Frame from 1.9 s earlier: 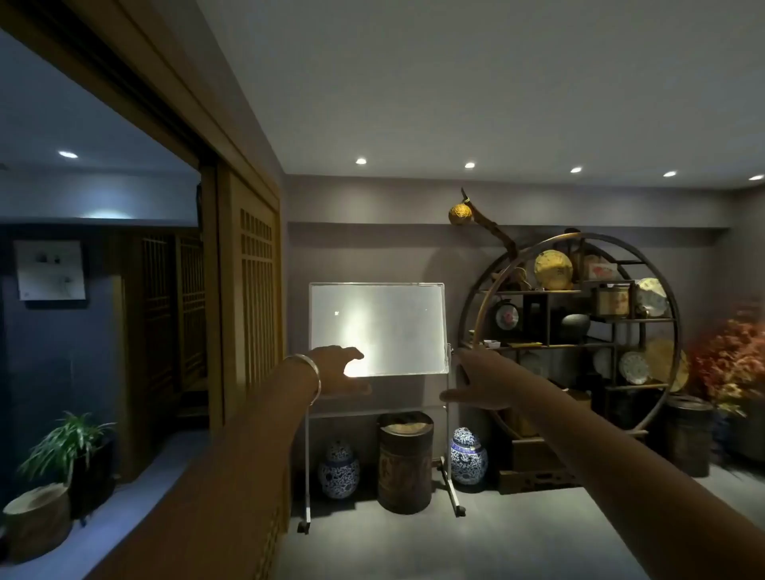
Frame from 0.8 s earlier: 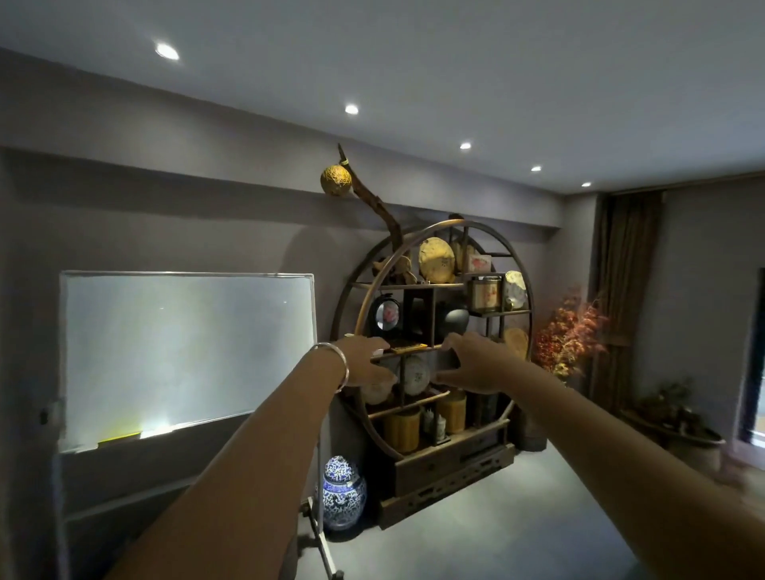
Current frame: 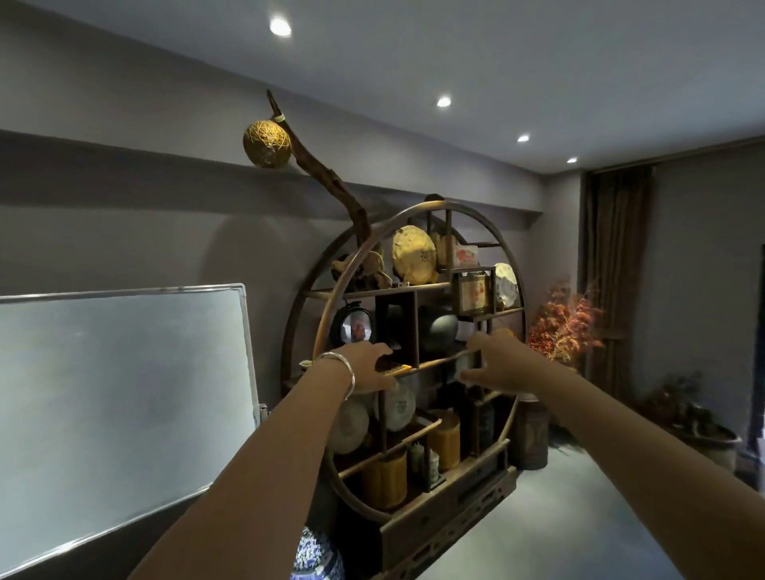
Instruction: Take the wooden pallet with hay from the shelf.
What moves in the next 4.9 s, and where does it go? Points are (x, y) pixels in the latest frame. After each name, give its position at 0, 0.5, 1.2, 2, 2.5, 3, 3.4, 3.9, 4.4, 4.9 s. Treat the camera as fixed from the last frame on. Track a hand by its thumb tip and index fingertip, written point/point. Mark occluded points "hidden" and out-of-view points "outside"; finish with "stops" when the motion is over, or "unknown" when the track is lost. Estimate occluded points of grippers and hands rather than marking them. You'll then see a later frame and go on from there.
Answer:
dried hay strands: hidden (381, 372) (381, 372) (381, 372) (379, 370) (380, 372) (392, 379) stops
left hand: (397, 382)/(391, 347) (414, 333)/(406, 315) (404, 321)/(397, 310) (389, 356)/(382, 355) (376, 372)/(375, 375) (374, 378)/(374, 379) (383, 385)/(387, 383) (382, 385)/(382, 387) (368, 378)/(376, 386) (370, 375)/(377, 384)
right hand: (457, 373)/(464, 345) (454, 332)/(459, 313) (431, 313)/(432, 301) (410, 356)/(405, 350) (410, 364)/(410, 365) (410, 366)/(410, 366) (424, 372)/(423, 374) (412, 365)/(409, 369) stops

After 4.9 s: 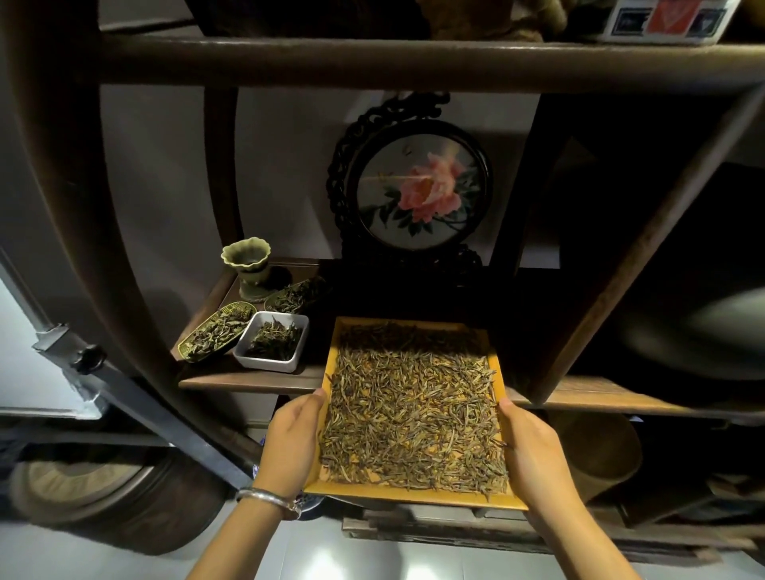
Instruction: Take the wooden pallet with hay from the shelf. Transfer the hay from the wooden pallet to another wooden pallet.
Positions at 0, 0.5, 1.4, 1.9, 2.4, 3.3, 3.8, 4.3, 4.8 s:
square wooden tray: (414, 410) (433, 433) hidden hidden hidden hidden hidden hidden hidden
dried hay strands: (412, 410) (433, 432) hidden hidden hidden hidden hidden hidden hidden
left hand: (319, 388)/(329, 419) (340, 383)/(360, 404) outside unknown
right hand: (503, 396)/(472, 410) (535, 452)/(498, 466) unknown

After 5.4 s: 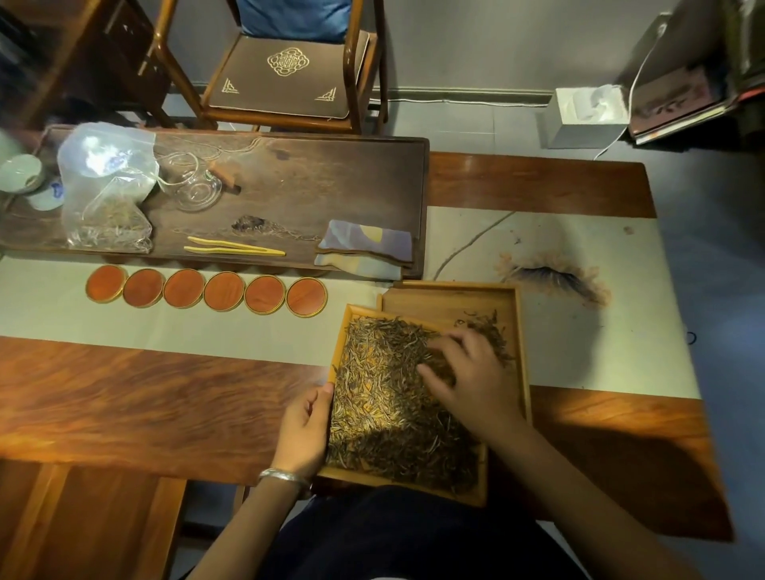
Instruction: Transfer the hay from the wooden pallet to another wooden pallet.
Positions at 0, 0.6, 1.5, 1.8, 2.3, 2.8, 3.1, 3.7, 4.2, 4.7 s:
dried hay strands: (402, 403) (401, 412) (395, 420) (400, 423) (402, 429) (397, 436) (398, 436) (393, 435) stops
left hand: (329, 385)/(328, 419) (323, 386)/(324, 422) (325, 383)/(330, 416) (323, 386)/(320, 420) (324, 383)/(317, 418) (325, 382)/(325, 417) (320, 382)/(320, 417) (320, 383)/(316, 417) (316, 380)/(311, 412) (312, 377)/(306, 412)
right hand: (422, 366)/(430, 344) (437, 374)/(434, 355) (362, 387)/(357, 340) (407, 376)/(400, 354) (452, 358)/(445, 342) (396, 421)/(396, 379) (418, 441)/(410, 389) (454, 360)/(451, 334) (468, 360)/(468, 333) (435, 448)/(431, 408)

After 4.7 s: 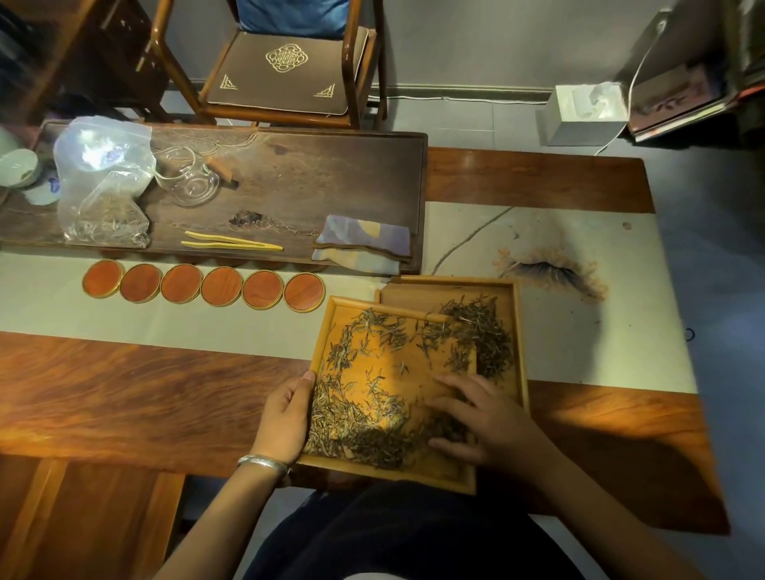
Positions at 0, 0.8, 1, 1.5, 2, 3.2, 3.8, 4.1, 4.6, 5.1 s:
dried hay strands: (385, 428) (468, 320) (480, 330) (476, 333) (473, 323) (479, 329) (469, 317) (481, 322) (470, 313) (481, 320)
left hand: (310, 372)/(303, 405) (312, 377)/(305, 412) (318, 377)/(320, 415) (316, 381)/(316, 415) (316, 379)/(310, 414) (315, 382)/(317, 413) (310, 382)/(313, 413) stops
right hand: (432, 442)/(428, 402) (463, 339)/(459, 326) (392, 365)/(386, 340) (420, 372)/(409, 348) (467, 350)/(463, 338) (434, 365)/(433, 345) (469, 331)/(467, 320) (452, 384)/(452, 371) (468, 335)/(462, 327) (436, 347)/(433, 341)

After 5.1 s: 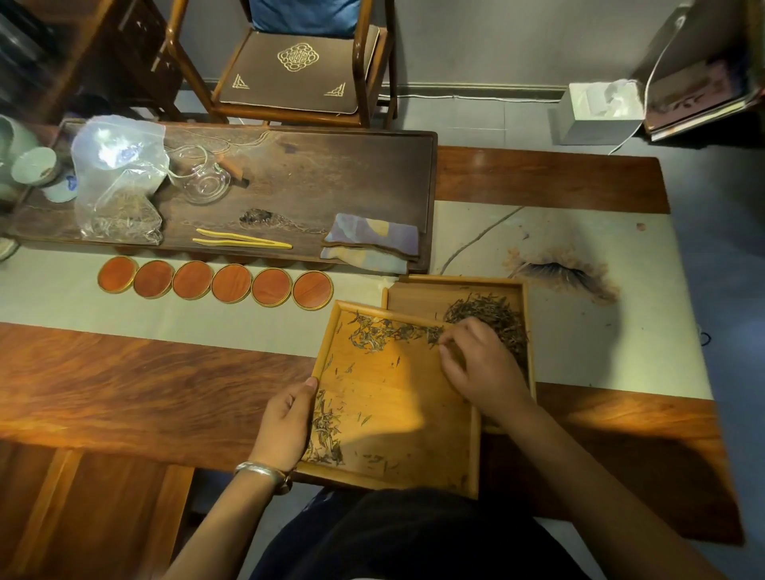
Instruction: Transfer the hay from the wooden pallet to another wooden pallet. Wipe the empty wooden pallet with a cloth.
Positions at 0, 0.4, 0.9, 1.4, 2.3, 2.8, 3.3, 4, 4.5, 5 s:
square wooden tray: (396, 396) (405, 388) (403, 386) (407, 382) (423, 399) (416, 404) (418, 401) (405, 404) (409, 401) (404, 408)
dried hay strands: (488, 321) (480, 351) stops
folded blue-gray cloth: (371, 242) (371, 242) (360, 243) (380, 208) (366, 327) (399, 327) (366, 337) (424, 332) (385, 381) (448, 343)
left hand: (310, 379)/(318, 406) (315, 366)/(320, 399) (315, 368)/(326, 399) (318, 363)/(328, 393) (333, 375)/(333, 414) (328, 381)/(323, 421) (332, 381)/(323, 419) (321, 391)/(318, 432) (321, 388)/(323, 430) (315, 396)/(320, 434)
right hand: (443, 347)/(440, 341) (382, 254)/(386, 232) (355, 267)/(364, 241) (381, 221)/(384, 209) (357, 346)/(367, 327) (398, 337)/(399, 307) (367, 351)/(359, 319) (421, 340)/(426, 315) (390, 394)/(378, 361) (448, 351)/(448, 327)

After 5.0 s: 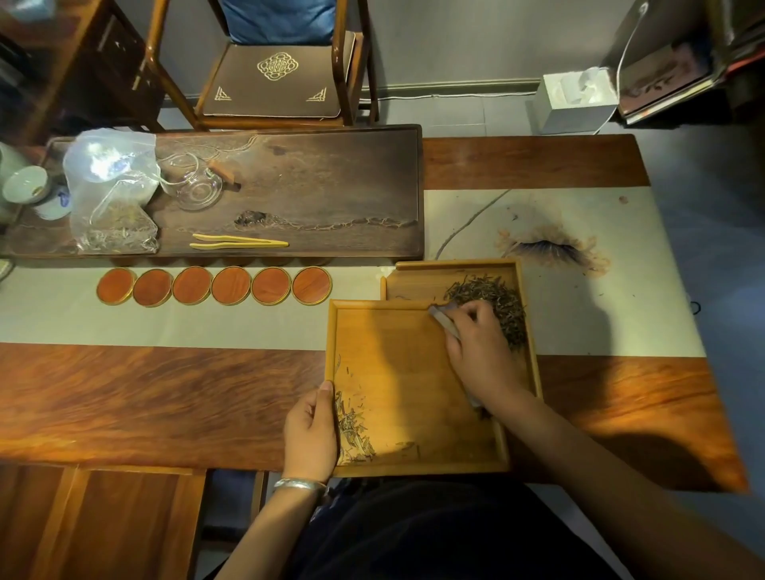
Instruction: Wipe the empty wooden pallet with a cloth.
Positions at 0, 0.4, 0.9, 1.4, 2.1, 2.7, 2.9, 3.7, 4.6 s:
square wooden tray: (412, 386) (413, 380) (408, 375) (411, 393) (420, 384) (421, 378) (432, 382) (433, 371) (433, 366)
folded blue-gray cloth: (449, 322) (476, 341) (493, 427) (474, 330) (468, 341) (407, 323) (373, 329) (388, 367) (400, 379)
left hand: (324, 382)/(333, 418) (325, 376)/(327, 411) (323, 366)/(321, 404) (322, 379)/(319, 418) (328, 370)/(330, 406) (330, 369)/(344, 397) (338, 367)/(351, 391) (338, 356)/(356, 364) (340, 348)/(355, 372)
right hand: (450, 329)/(448, 307) (467, 341)/(458, 328) (493, 435)/(476, 431) (477, 335)/(465, 327) (469, 349)/(460, 332) (411, 335)/(396, 315) (375, 333)/(356, 320) (376, 380)/(355, 373) (375, 405)/(338, 411)

